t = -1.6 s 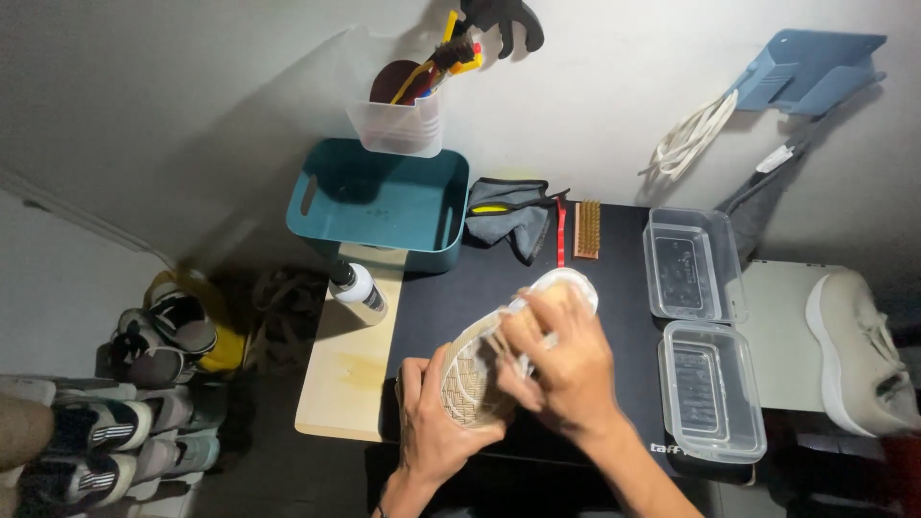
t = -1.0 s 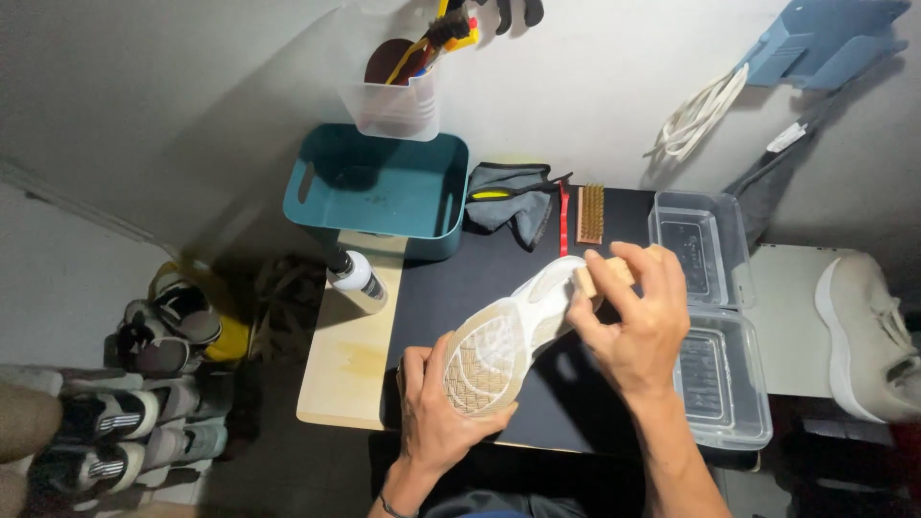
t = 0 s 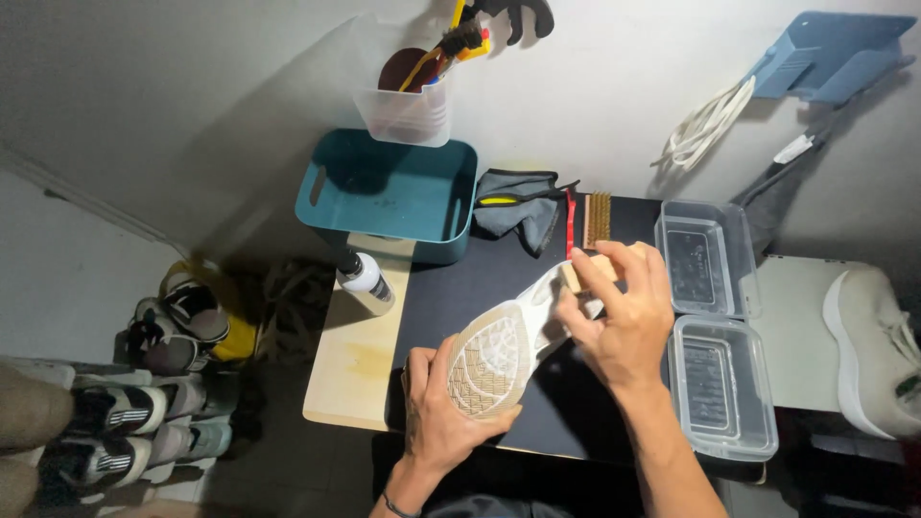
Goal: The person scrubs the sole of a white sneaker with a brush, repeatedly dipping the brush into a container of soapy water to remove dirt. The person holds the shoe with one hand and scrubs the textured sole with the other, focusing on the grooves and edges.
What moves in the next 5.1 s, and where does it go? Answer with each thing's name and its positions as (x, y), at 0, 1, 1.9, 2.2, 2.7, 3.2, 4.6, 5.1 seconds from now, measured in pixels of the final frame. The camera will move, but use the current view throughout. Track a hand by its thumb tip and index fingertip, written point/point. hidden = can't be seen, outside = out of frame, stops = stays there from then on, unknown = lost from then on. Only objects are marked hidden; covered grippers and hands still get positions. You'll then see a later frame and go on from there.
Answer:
white sneaker with tan sole: (518, 340) (519, 340) (541, 346) (547, 343) (557, 339) (550, 348) (548, 332) (544, 339)
wooden scrub brush: (590, 273) (560, 284) (572, 325) (559, 341) (555, 337) (595, 318) (551, 380) (606, 331)
left hand: (516, 412)/(456, 336) (519, 421)/(458, 340) (532, 427)/(477, 337) (545, 426)/(481, 344) (550, 430)/(490, 339) (545, 427)/(483, 344) (531, 414)/(472, 335) (535, 422)/(469, 343)
right hand: (575, 284)/(575, 258) (532, 302)/(538, 273) (556, 336)/(567, 318) (534, 363)/(544, 338) (528, 356)/(539, 337) (575, 326)/(587, 305) (524, 424)/(521, 396) (586, 336)/(593, 315)

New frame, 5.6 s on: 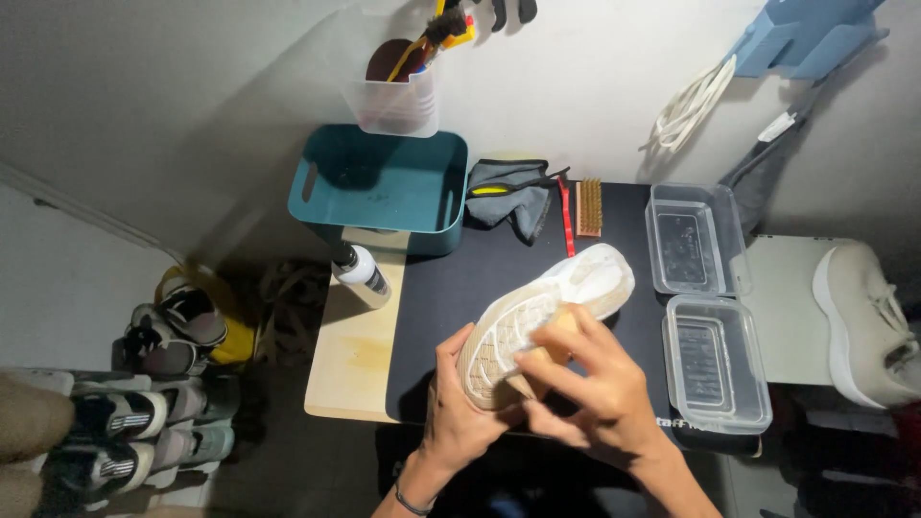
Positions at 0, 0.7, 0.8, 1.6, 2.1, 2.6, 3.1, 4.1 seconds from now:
white sneaker with tan sole: (541, 322) (536, 317) (533, 328) (536, 317) (527, 328) (532, 313) (524, 329) (524, 332)
wooden scrub brush: (547, 348) (530, 343) (599, 293) (544, 316) (588, 291) (517, 340) (576, 283) (575, 286)
left hand: (534, 408)/(468, 330) (521, 399)/(462, 330) (529, 409)/(463, 332) (533, 409)/(465, 329) (527, 407)/(461, 330) (499, 378)/(458, 331) (526, 410)/(460, 334) (530, 414)/(464, 333)
right hand: (519, 386)/(521, 360) (514, 378)/(512, 363) (579, 298)/(582, 283) (518, 338)/(523, 313) (567, 299)/(575, 279) (485, 388)/(491, 349) (558, 294)/(564, 267) (561, 294)/(568, 269)

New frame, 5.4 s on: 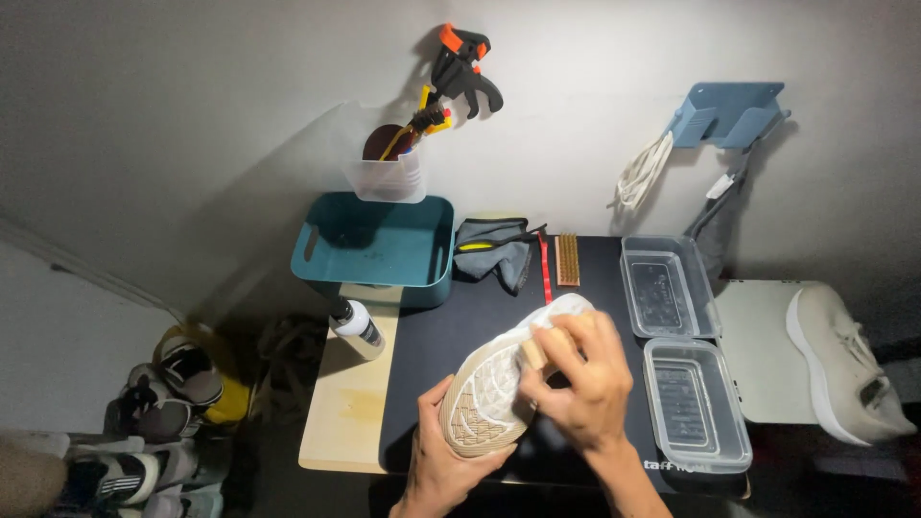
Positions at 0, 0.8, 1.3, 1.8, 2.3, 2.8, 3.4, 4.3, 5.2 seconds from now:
white sneaker with tan sole: (512, 374) (519, 362) (520, 365) (517, 374) (513, 362) (505, 372) (510, 359) (505, 357) (495, 363)
wooden scrub brush: (547, 348) (524, 361) (516, 379) (572, 332) (499, 384) (547, 336) (497, 361) (501, 390) (579, 308)
left hand: (511, 453)/(448, 381) (518, 453)/(450, 378) (514, 452)/(450, 381) (518, 454)/(454, 380) (479, 424)/(445, 378) (506, 452)/(444, 378) (505, 449)/(444, 374) (494, 439)/(436, 369) (494, 442)/(432, 373)
right hand: (535, 355)/(536, 336) (497, 381)/(498, 370) (498, 393)/(500, 391) (555, 339)/(559, 320) (477, 409)/(477, 404) (530, 343)/(537, 322) (464, 404)/(471, 370) (473, 430)/(468, 410) (570, 311)/(570, 291)

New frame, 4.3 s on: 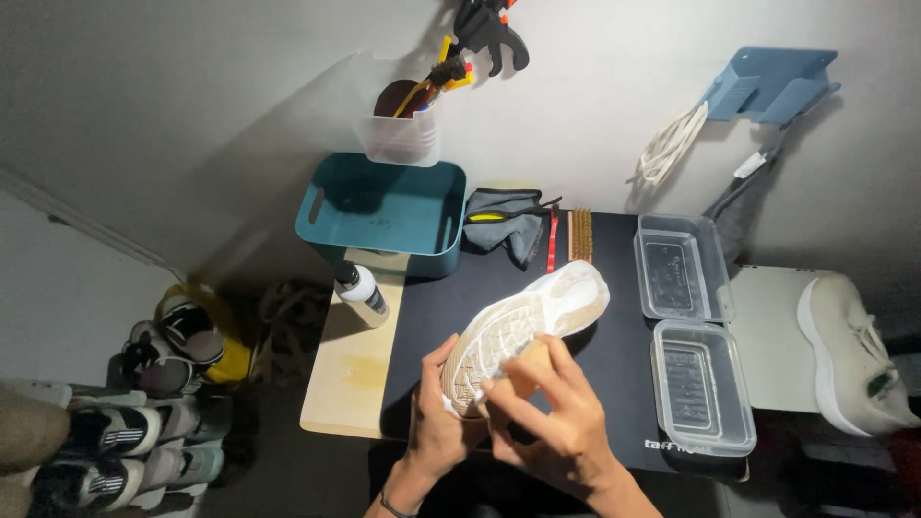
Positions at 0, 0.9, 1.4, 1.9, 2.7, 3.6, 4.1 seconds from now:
wooden scrub brush: (521, 368) (605, 287) (508, 341) (540, 311) (498, 347) (568, 295) (519, 342)
left hand: (507, 415)/(449, 343) (506, 418)/(445, 347) (506, 416)/(447, 346) (513, 420)/(454, 347) (492, 402)/(450, 352) (510, 421)/(447, 354) (513, 416)/(445, 350)
right hand: (490, 407)/(487, 387) (594, 290)/(597, 269) (474, 383)/(476, 358) (521, 321)/(529, 297) (455, 387)/(466, 363) (556, 301)/(560, 279) (492, 367)/(494, 341)

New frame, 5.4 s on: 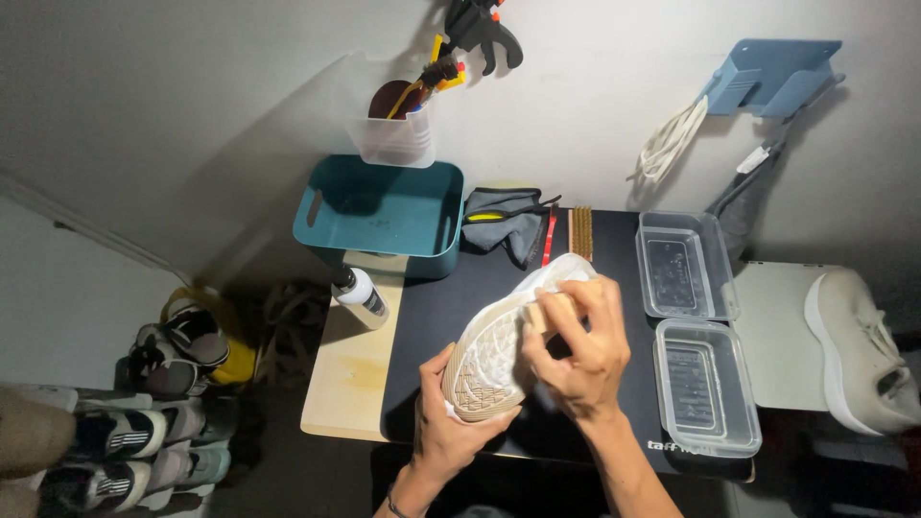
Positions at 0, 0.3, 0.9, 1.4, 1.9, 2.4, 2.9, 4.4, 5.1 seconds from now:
white sneaker with tan sole: (512, 340) (516, 337) (514, 342) (510, 341) (510, 342) (508, 338) (511, 338) (528, 357) (475, 347)
wooden scrub brush: (553, 314) (541, 349) (553, 328) (557, 330) (548, 331) (536, 331) (524, 352) (593, 321) (562, 359)
left hand: (515, 415)/(450, 350) (505, 420)/(447, 351) (515, 420)/(450, 354) (514, 420)/(445, 353) (506, 420)/(444, 355) (505, 421)/(441, 358) (509, 417)/(443, 362) (558, 264)/(549, 262) (383, 345)/(395, 338)
right hand: (532, 317)/(538, 299) (514, 368)/(523, 348) (534, 328)/(543, 313) (539, 328)/(545, 325) (525, 342)/(531, 333) (514, 342)/(520, 330) (499, 382)/(506, 354) (582, 330)/(605, 303) (560, 364)/(565, 337)

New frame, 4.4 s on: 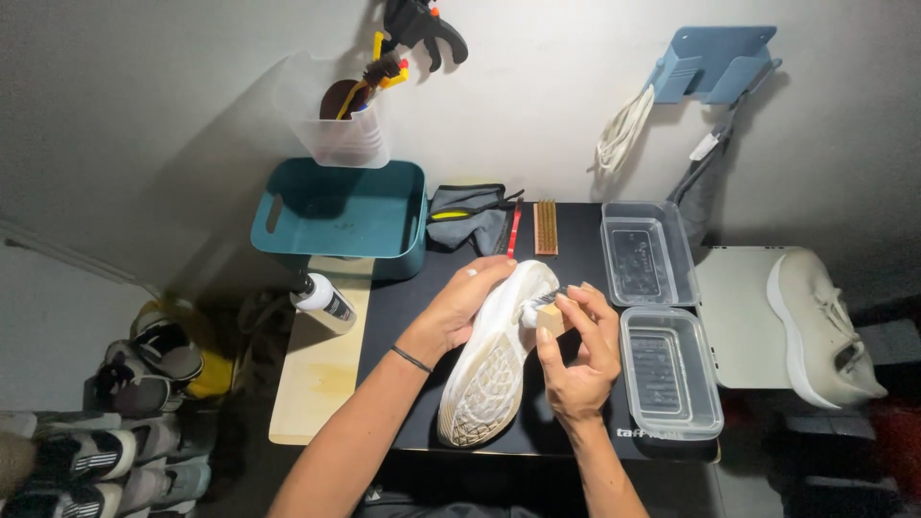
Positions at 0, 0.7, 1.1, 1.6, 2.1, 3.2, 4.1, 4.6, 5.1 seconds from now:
white sneaker with tan sole: (495, 354) (436, 348) (431, 400) (431, 426) (436, 419) (438, 415) (436, 415) (453, 380) (460, 380)
wooden scrub brush: (550, 317) (522, 355) (505, 361) (469, 369) (498, 353) (521, 378) (608, 294) (661, 236) (638, 251)
left hand: (519, 260)/(513, 258) (341, 352)/(354, 343) (331, 409)/(368, 379) (361, 417)/(349, 453) (368, 424)/(344, 458) (364, 418)/(361, 446) (355, 399)/(367, 424) (374, 381)/(384, 375) (379, 377)/(407, 378)
right hand: (540, 326)/(561, 298) (520, 361)/(524, 333) (502, 367)/(502, 339) (457, 374)/(457, 346) (492, 353)/(488, 331) (515, 381)/(516, 360) (628, 289)/(607, 277) (665, 244)/(680, 246) (637, 256)/(648, 254)

